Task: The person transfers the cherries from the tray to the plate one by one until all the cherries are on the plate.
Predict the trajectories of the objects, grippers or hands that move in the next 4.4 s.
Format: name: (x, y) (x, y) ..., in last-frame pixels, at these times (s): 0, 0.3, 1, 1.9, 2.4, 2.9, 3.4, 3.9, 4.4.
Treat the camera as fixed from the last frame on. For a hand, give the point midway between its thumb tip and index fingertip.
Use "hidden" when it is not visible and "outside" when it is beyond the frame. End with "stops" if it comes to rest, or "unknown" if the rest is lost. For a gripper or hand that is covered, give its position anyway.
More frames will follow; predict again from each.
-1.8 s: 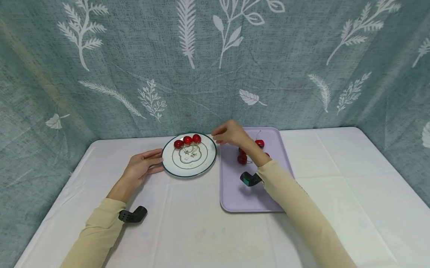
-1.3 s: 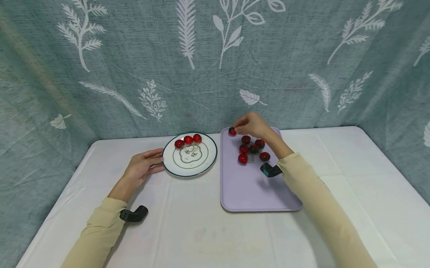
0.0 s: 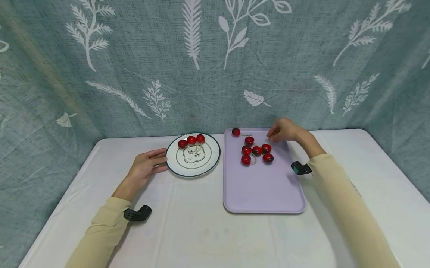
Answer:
red cherry: (266, 149) (266, 151) (266, 150) (267, 150) (264, 149) (265, 142) (260, 131) (246, 130) (228, 134)
dark red cherry: (267, 158) (267, 158) (267, 158) (267, 158) (264, 159) (258, 159) stops
right hand: (259, 139) (262, 144) (264, 149) (263, 156) (259, 156) (259, 149) (254, 138) (239, 137) (222, 141)

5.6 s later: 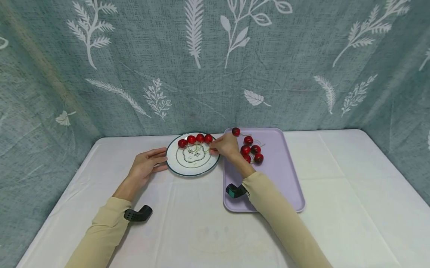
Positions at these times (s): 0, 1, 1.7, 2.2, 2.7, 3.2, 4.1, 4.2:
right hand: (202, 145) (199, 150) (205, 146) (218, 135) (234, 130) (249, 134) (246, 139) (247, 138)

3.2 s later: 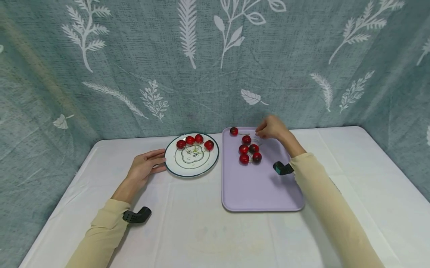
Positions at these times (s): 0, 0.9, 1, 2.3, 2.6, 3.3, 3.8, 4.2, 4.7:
red cherry: (246, 140) (246, 140) (247, 140) (227, 135) (218, 138) (197, 145) (189, 151) (184, 151) (179, 153)
right hand: (247, 133) (244, 139) (245, 138) (225, 131) (218, 133) (198, 140) (190, 146) (185, 146) (180, 147)

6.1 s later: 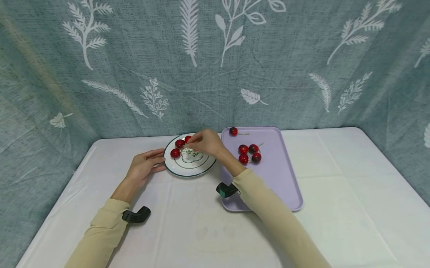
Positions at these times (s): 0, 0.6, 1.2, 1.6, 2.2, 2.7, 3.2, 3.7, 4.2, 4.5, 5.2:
red cherry: (233, 131) (233, 131) (233, 131) (233, 131) (235, 130) (238, 131) (243, 132) (231, 131) (216, 133) (205, 134) (185, 157)
right hand: (180, 145) (207, 131) (235, 126) (237, 133) (241, 129) (239, 123) (239, 119) (233, 116) (222, 121) (215, 127) (192, 142)

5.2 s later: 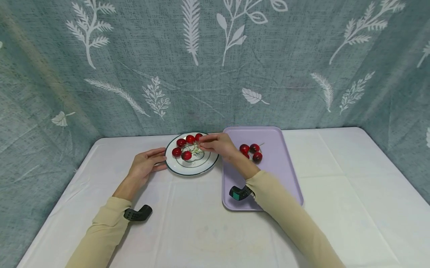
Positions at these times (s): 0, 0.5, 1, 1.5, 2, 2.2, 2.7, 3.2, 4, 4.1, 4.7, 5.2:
red cherry: (186, 156) (177, 162) (176, 159) stops
right hand: (193, 141) (182, 148) (182, 148) (183, 149) (186, 143) (190, 142) (201, 144) (226, 135) (256, 139) (255, 140) (253, 138) (255, 130)

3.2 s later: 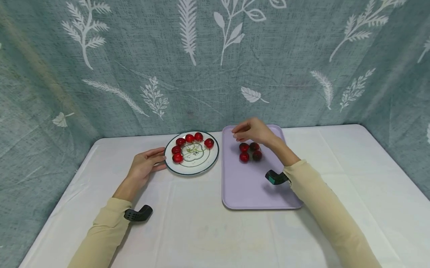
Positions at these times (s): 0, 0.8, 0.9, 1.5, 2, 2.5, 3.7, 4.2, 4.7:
red cherry: (254, 147) (254, 147) (254, 147) (250, 142) (256, 139) (257, 138) (225, 143) (213, 150) (200, 156)
right hand: (225, 134) (255, 138) (255, 139) (253, 137) (255, 129) (255, 126) (225, 129) (213, 135) (201, 142)

